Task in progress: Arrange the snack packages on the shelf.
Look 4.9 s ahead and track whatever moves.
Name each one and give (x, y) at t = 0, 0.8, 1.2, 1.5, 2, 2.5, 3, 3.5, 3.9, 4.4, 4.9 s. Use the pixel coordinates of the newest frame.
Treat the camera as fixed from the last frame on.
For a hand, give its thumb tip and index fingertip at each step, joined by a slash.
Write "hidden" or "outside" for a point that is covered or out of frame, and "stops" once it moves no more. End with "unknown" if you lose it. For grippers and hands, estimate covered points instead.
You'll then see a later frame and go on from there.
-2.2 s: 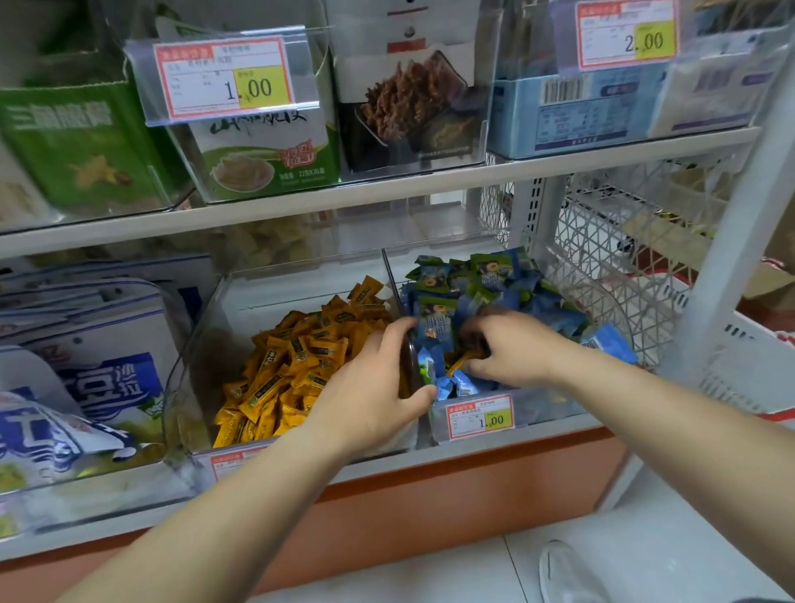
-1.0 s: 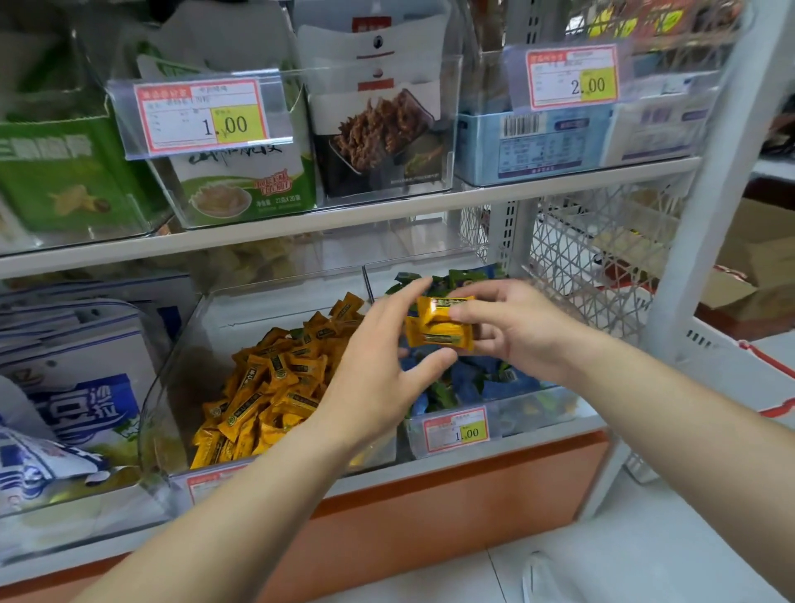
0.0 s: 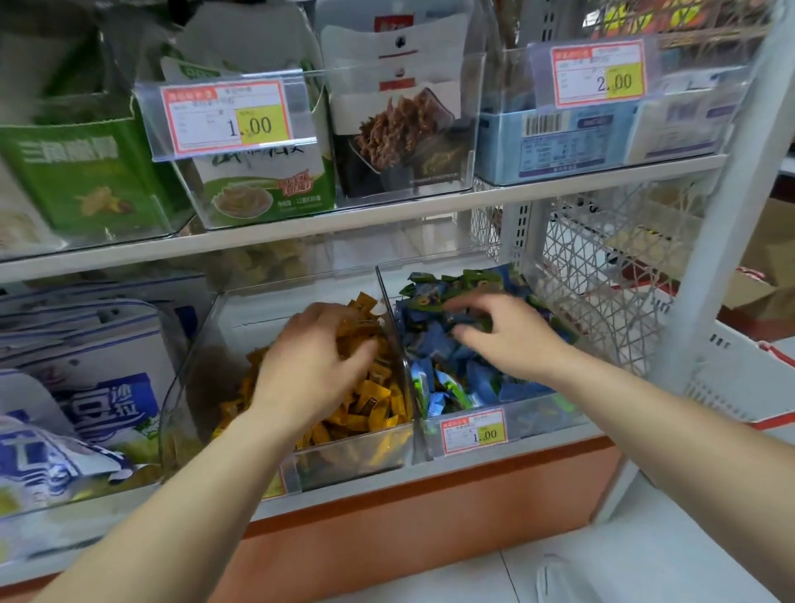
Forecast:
pair of yellow snack packets: hidden hidden hidden hidden hidden hidden (452, 369) (487, 317) (420, 332) hidden hidden
yellow snack packet: hidden hidden hidden hidden hidden hidden hidden (457, 354) (459, 352) (461, 351) (401, 317)
left hand: (377, 341)/(355, 309) (431, 381)/(402, 321) (428, 385)/(400, 318) (432, 388)/(400, 316) (431, 394)/(399, 334) (432, 399)/(399, 333) (433, 400)/(404, 339) (428, 379)/(399, 329) (443, 348)/(426, 280) (363, 346)/(336, 310) (415, 322)/(411, 296)
right hand: (453, 327)/(439, 304) (480, 302)/(471, 285) (436, 403)/(438, 368) (454, 338)/(458, 305) (440, 382)/(429, 357) (424, 394)/(420, 364) (435, 365)/(444, 353) (489, 301)/(489, 305) (422, 320)/(414, 319) (456, 356)/(456, 349) (421, 323)/(417, 291)

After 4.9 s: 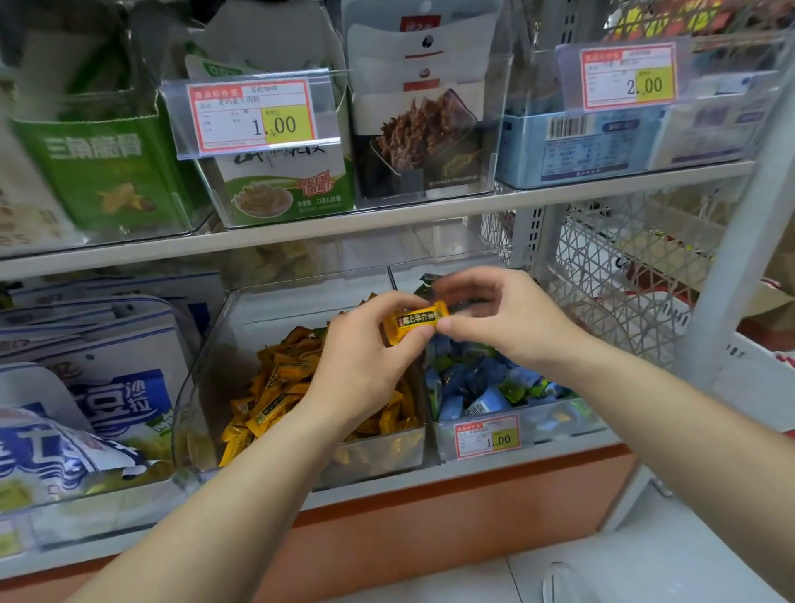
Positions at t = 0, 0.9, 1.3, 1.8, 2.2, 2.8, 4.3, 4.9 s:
handful of blue and green snack packets: hidden (443, 379) (510, 279) hidden hidden hidden hidden hidden
left hand: (431, 324)/(427, 299) (440, 395)/(416, 343) (438, 391)/(414, 340) (439, 391)/(414, 338) (437, 394)/(411, 337) (433, 349)/(420, 298) (438, 408)/(411, 344) (442, 398)/(416, 345)
right hand: (437, 326)/(433, 294) (432, 418)/(418, 370) (481, 298)/(492, 269) (432, 343)/(428, 334) (447, 360)/(429, 347) (483, 324)/(475, 314) (427, 402)/(430, 376) (433, 345)/(441, 323)

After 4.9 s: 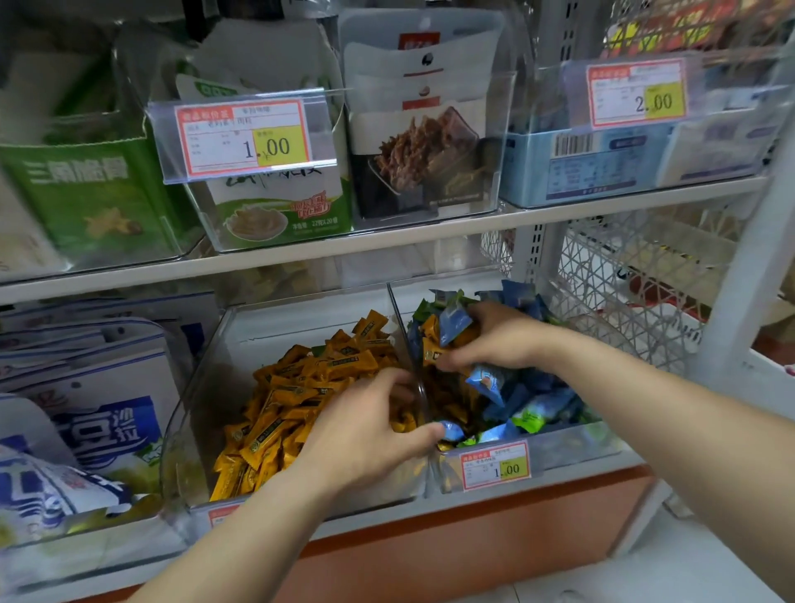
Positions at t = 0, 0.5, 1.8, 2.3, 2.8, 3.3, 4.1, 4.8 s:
handful of yellow snack packets: (445, 346) (471, 355) (457, 308) (453, 306) (409, 307) hidden hidden hidden
left hand: (446, 426)/(418, 367) (462, 339)/(458, 315) (470, 321)/(448, 280) (470, 317)/(443, 277) (414, 311)/(397, 290) (320, 342)/(293, 310) (435, 414)/(413, 371) (431, 412)/(411, 386)
right hand: (436, 367)/(443, 343) (451, 389)/(451, 363) (482, 319)/(445, 309) (467, 325)/(452, 307) (430, 322)/(427, 290) (387, 340)/(380, 323) (430, 408)/(441, 384) (449, 428)/(433, 399)

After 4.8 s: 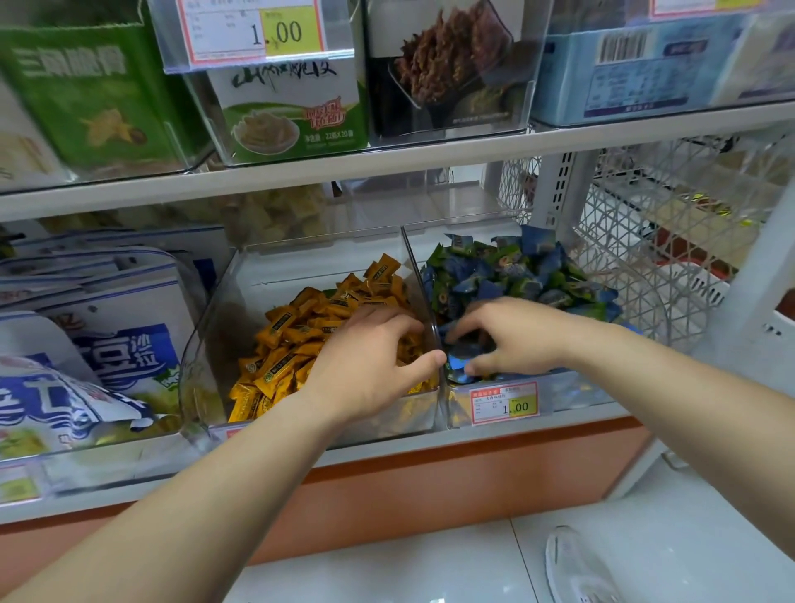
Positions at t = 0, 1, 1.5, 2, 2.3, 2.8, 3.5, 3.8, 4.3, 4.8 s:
small bunch of yellow snack packets: hidden (470, 364) (466, 346) (441, 275) (367, 293) hidden hidden hidden hidden hidden
small bunch of yellow snack packets: hidden hidden hidden hidden hidden hidden hidden hidden (463, 396) (472, 356)
left hand: (443, 348)/(423, 326) (444, 348)/(427, 335) (445, 351)/(427, 332) (468, 290)/(452, 254) (381, 299)/(358, 252) (448, 403)/(429, 373) (429, 397)/(428, 371) (430, 399)/(430, 372) stops
right hand: (460, 367)/(444, 340) (476, 368)/(442, 354) (461, 351)/(455, 340) (453, 265)/(448, 262) (470, 310)/(463, 315) (499, 424)/(482, 364) (461, 443)/(438, 359) (457, 435)/(435, 365) (451, 431)/(448, 371) (430, 381)/(464, 381)

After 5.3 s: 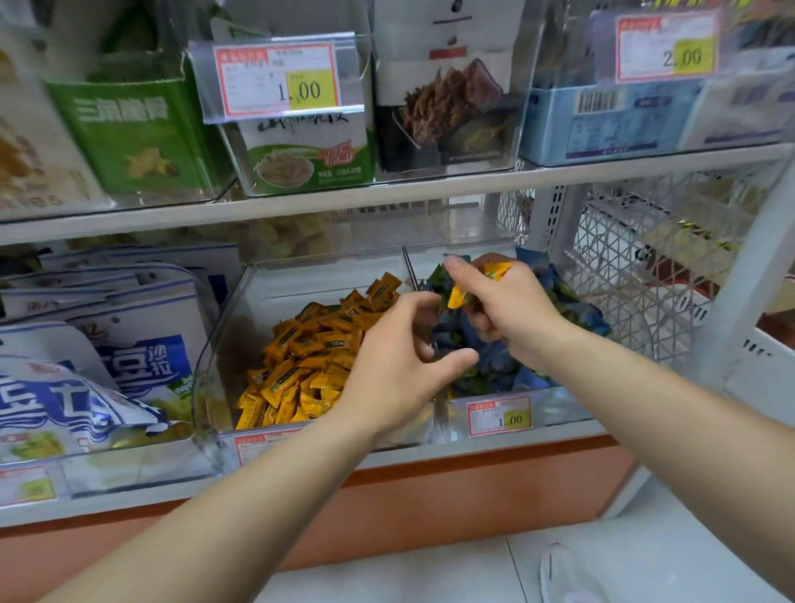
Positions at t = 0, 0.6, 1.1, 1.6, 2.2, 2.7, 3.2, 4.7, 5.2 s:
small bunch of yellow snack packets: (478, 281) (391, 299) hidden hidden hidden hidden hidden hidden hidden
small bunch of yellow snack packets: hidden hidden hidden hidden hidden (472, 370) (480, 322) hidden hidden
left hand: (477, 356)/(444, 303) (414, 302)/(401, 283) (428, 358)/(415, 330) (427, 408)/(425, 368) (428, 407)/(424, 376) (432, 405)/(426, 367) (471, 357)/(433, 285) (367, 306)/(352, 276) (442, 373)/(424, 327)
right hand: (446, 258)/(469, 290) (391, 259)/(375, 296) (446, 385)/(436, 367) (446, 442)/(422, 365) (450, 442)/(433, 381) (442, 398)/(448, 380) (450, 277)/(457, 289) (471, 295)/(461, 284) (451, 391)/(439, 359)

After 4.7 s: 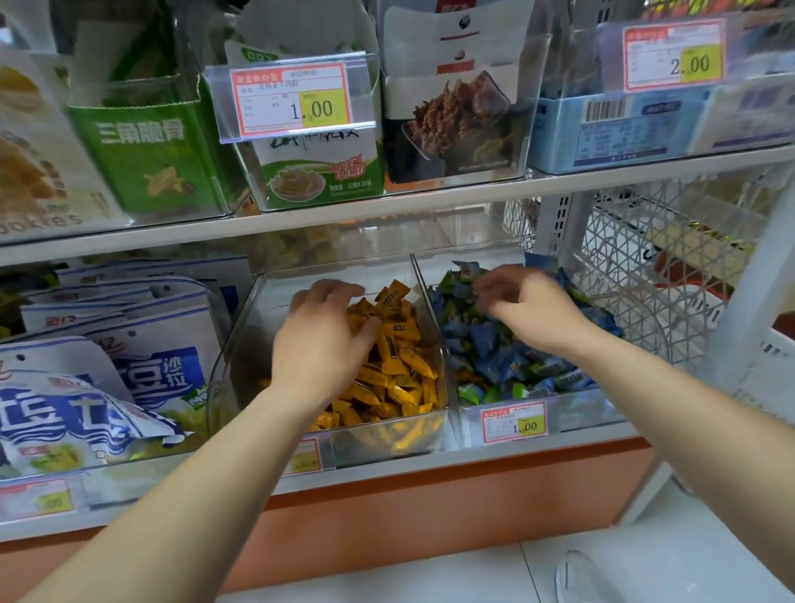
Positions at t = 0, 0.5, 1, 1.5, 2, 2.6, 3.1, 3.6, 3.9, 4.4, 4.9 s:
yellow snack packet: hidden hidden hidden (477, 334) (410, 297) hidden hidden hidden hidden hidden hidden
handful of blue and green snack packets: hidden hidden hidden hidden hidden (448, 314) (489, 282) hidden hidden hidden hidden
left hand: (377, 315)/(361, 285) (454, 381)/(434, 335) (450, 384)/(434, 342) (448, 367)/(434, 332) (422, 300)/(410, 281) (474, 373)/(439, 311) (473, 376)/(441, 310) (475, 376)/(442, 309) (469, 379)/(440, 310) stops
right hand: (481, 302)/(470, 291) (462, 398)/(449, 366) (463, 389)/(463, 375) (491, 323)/(489, 330) (494, 281)/(491, 281) (441, 346)/(431, 286) (473, 299)/(476, 286) (473, 321)/(467, 293) (463, 377)/(467, 371) (437, 340)/(435, 331) (454, 304)/(447, 295)

